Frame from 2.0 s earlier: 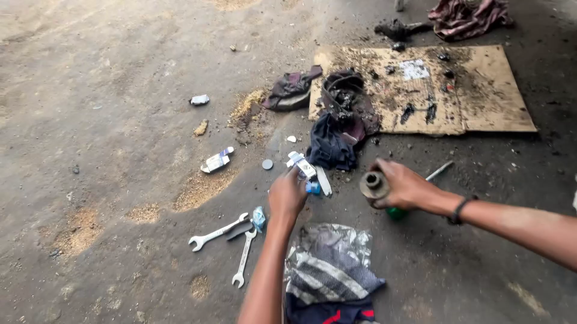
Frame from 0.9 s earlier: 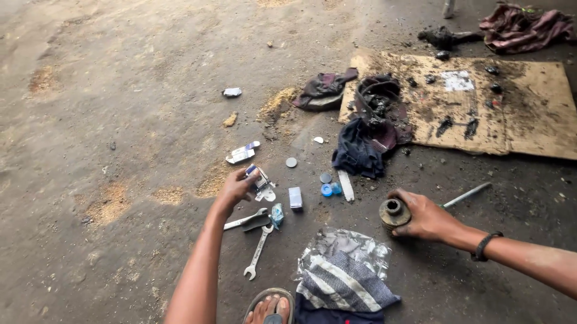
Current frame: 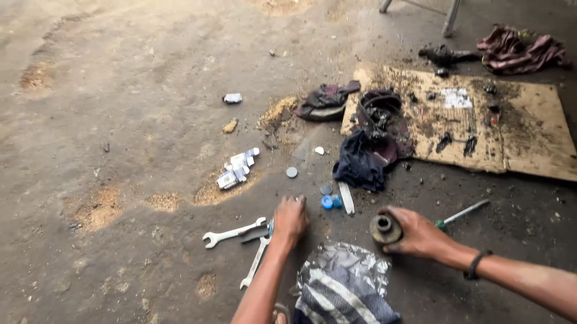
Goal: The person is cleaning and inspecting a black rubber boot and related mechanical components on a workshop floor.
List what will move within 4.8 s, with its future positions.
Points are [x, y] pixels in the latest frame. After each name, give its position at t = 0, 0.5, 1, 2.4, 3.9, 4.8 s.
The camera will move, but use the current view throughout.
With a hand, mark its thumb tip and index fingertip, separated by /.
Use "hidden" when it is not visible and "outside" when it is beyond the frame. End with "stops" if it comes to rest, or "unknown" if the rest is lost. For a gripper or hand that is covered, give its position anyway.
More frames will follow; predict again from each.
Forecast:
ribbed black rubber boot: [386, 229] [389, 229] [421, 240] [423, 227] [442, 208] [418, 207]
navy blue rag: [360, 162] [360, 162] [423, 153] [456, 120] stops
greasy dark maroon rag: [382, 119] [382, 119] [382, 119] [378, 100] [399, 119] [399, 119]
flat metal blade: [346, 198] [346, 198] [346, 198] [346, 198] [346, 198] [341, 177]
left hand: [303, 211]/[302, 202] [308, 218]/[300, 202] [421, 151]/[420, 144] [407, 81]/[409, 85] [229, 75]/[225, 77] [350, 194]/[357, 189]
right hand: [384, 250]/[379, 210] [385, 249]/[382, 211] [414, 262]/[412, 224] [412, 249]/[416, 210] [434, 240]/[432, 188] [407, 229]/[413, 194]

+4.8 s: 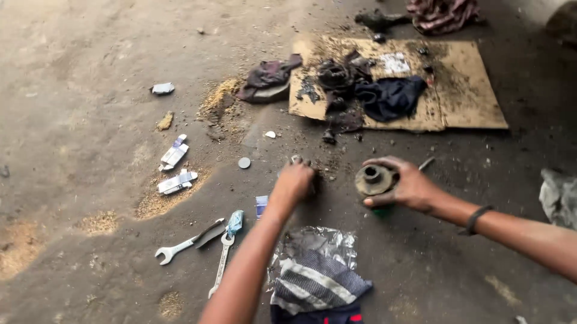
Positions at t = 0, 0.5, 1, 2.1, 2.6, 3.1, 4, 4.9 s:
ribbed black rubber boot: [374, 180] [392, 185] [393, 189] [378, 169] [377, 181] [397, 182] [420, 251] [429, 208]
flat metal blade: [297, 160] [326, 166] [395, 180] [372, 186] [360, 199] [367, 237] hidden [456, 218]
striped grey and navy cloth with red trim: [316, 288] [316, 288] [316, 288] [316, 288] [316, 288] [316, 288] [306, 284] [319, 309]
clear crinkled plastic bag: [317, 245] [317, 245] [317, 245] [317, 245] [317, 245] [317, 245] [342, 260] [343, 265]
left hand: [309, 178]/[314, 172] [296, 175]/[305, 167] [358, 181]/[362, 172] [348, 172]/[343, 172] [354, 188]/[347, 181] [374, 235]/[349, 209] [315, 276]/[318, 240] [405, 202]/[392, 210]
right hand: [367, 204]/[367, 168] [384, 213]/[385, 174] [383, 222]/[372, 185] [369, 190]/[372, 158] [377, 188]/[375, 161] [396, 200]/[397, 168] [417, 268]/[413, 243] [416, 227]/[425, 190]

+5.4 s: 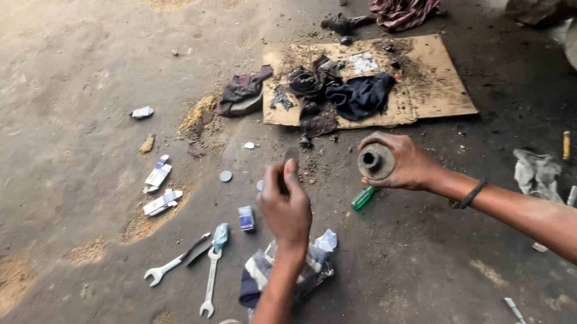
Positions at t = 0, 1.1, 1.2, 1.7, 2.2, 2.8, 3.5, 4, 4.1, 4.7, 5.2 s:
ribbed black rubber boot: [376, 161] [368, 147] [362, 154] [320, 176] [326, 180] [325, 177] [328, 176] [331, 172] [329, 176] stops
flat metal blade: [292, 156] [292, 143] [292, 142] [301, 176] [306, 180] [312, 184] [311, 176] [310, 172] [309, 171] [312, 178] [315, 185]
left hand: [292, 168]/[299, 173] [338, 167]/[337, 169] [292, 146]/[293, 152] [301, 171]/[299, 169] [301, 198]/[304, 193] [316, 193]/[317, 186] [317, 193]/[317, 186] [313, 176]/[316, 168] [313, 176]/[312, 164] [305, 182]/[298, 175] [315, 192]/[312, 178]
right hand: [365, 184]/[364, 151] [360, 178]/[349, 147] [354, 182]/[344, 152] [322, 187]/[318, 162] [326, 189]/[324, 163] [319, 186]/[324, 160] [324, 185]/[328, 162] [328, 183]/[327, 161] [331, 185]/[325, 162] [317, 187]/[334, 164] [326, 187]/[331, 163]

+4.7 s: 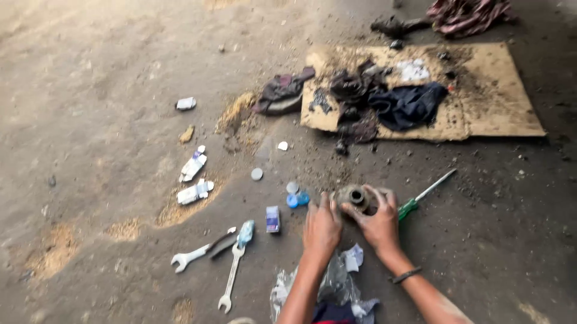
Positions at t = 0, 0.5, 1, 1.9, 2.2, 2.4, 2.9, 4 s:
ribbed black rubber boot: [352, 200] [357, 199] [354, 195] [360, 185] [360, 186] [357, 185] [353, 188] [359, 195]
left hand: [333, 202]/[325, 193] [342, 215]/[341, 199] [347, 200]/[344, 190] [346, 191]/[346, 188] [348, 192]/[348, 186] [344, 194]/[347, 188] [343, 197]/[342, 189] [347, 198]/[347, 187]
right hand: [345, 209]/[366, 187] [355, 210]/[362, 184] [355, 208]/[361, 183] [362, 197]/[366, 172] [365, 197]/[360, 171] [367, 193]/[346, 171] [361, 200]/[369, 177] [353, 211]/[359, 179]

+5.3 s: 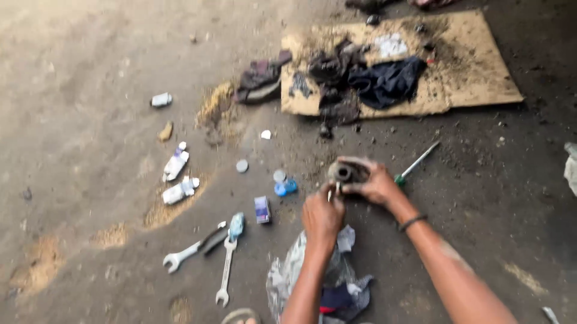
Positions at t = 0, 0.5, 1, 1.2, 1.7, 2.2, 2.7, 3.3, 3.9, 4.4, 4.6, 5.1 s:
ribbed black rubber boot: [344, 175] [343, 175] [343, 177] [345, 173] [345, 171] [364, 164] [359, 183] [353, 180] [349, 182] [343, 177] stops
flat metal blade: [332, 193] [328, 193] [324, 192] [324, 179] [326, 171] [327, 162] [336, 165] [328, 169] [331, 181] hidden hidden hidden
left hand: [334, 194]/[334, 184] [327, 176]/[329, 167] [327, 183]/[326, 175] [331, 179]/[329, 173] [334, 161]/[337, 155] [324, 168]/[321, 158] [335, 165]/[333, 166] [327, 170]/[325, 172] [328, 177]/[328, 178] [325, 201]/[326, 203] [324, 172]/[320, 176] [312, 183]/[314, 181]
right hand: [342, 191]/[343, 159] [345, 195]/[337, 162] [347, 195]/[338, 162] [348, 192]/[342, 157] [332, 179]/[353, 156] [372, 161]/[363, 150] [369, 162]/[356, 161] [358, 171]/[358, 169] [341, 178]/[353, 169] [343, 166]/[357, 164] [336, 167]/[356, 168] [332, 169]/[342, 163]

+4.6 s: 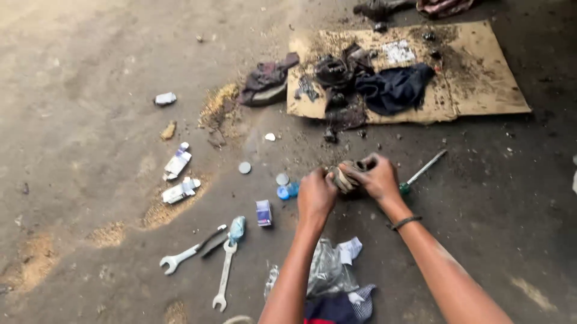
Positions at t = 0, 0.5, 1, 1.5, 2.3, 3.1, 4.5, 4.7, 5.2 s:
left hand: [330, 173]/[326, 177] [318, 184]/[320, 182] [323, 183]/[321, 181] [323, 188]/[322, 188] [330, 187]/[325, 188] [329, 182]/[324, 187] [325, 179]/[322, 178] [325, 187]/[323, 186] [323, 194]/[321, 188]
right hand: [342, 169]/[362, 170] [338, 171]/[347, 166] [333, 174]/[347, 168] [335, 172]/[350, 167] [332, 170]/[349, 168] [329, 167]/[351, 171] [334, 185]/[333, 163] [338, 181]/[337, 166] [332, 174]/[340, 163]

